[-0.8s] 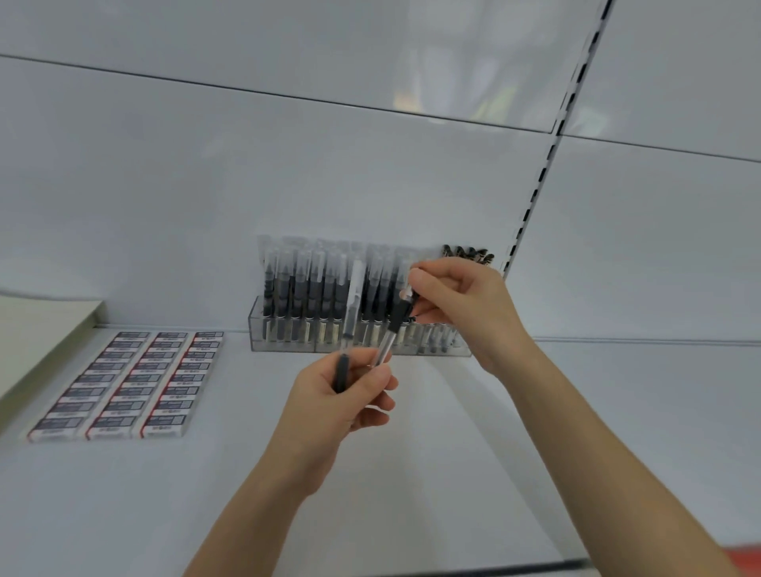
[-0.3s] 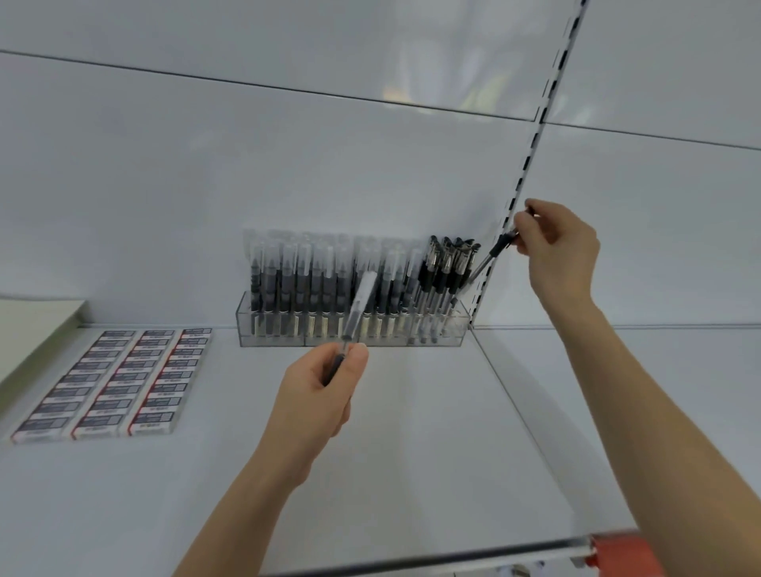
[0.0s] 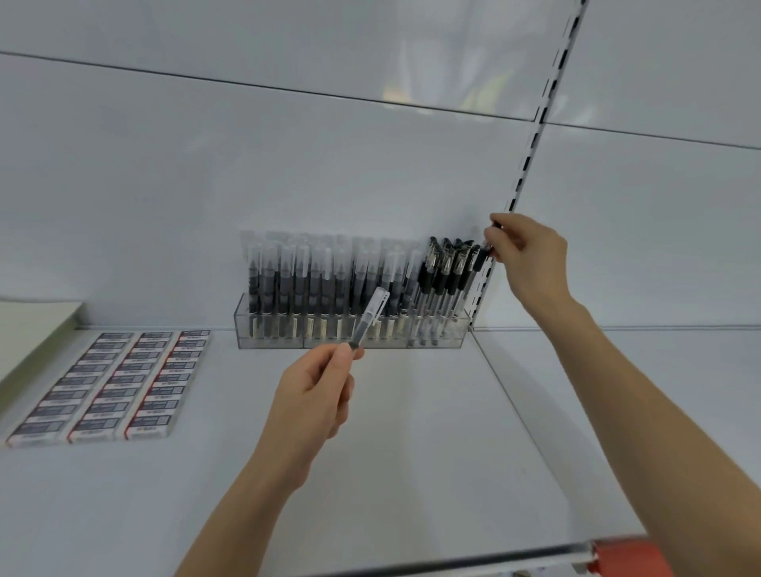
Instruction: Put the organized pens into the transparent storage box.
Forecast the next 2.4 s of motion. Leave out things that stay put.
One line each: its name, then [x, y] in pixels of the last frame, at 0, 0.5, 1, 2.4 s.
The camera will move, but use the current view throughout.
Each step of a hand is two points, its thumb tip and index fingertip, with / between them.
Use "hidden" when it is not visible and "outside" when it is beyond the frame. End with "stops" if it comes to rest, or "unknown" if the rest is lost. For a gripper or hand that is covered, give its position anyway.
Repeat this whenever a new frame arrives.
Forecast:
black-capped gel pen: [476, 269] [465, 293] [465, 293] hidden
gel pen with frosted clear cap: [358, 337] [362, 328] [433, 296] [415, 291]
left hand: [344, 342]/[367, 352] [354, 342]/[369, 346] [361, 396]/[357, 382] [341, 447]/[329, 441]
right hand: [489, 228]/[487, 216] [482, 250]/[482, 236] [468, 239]/[477, 231] [417, 270]/[423, 240]

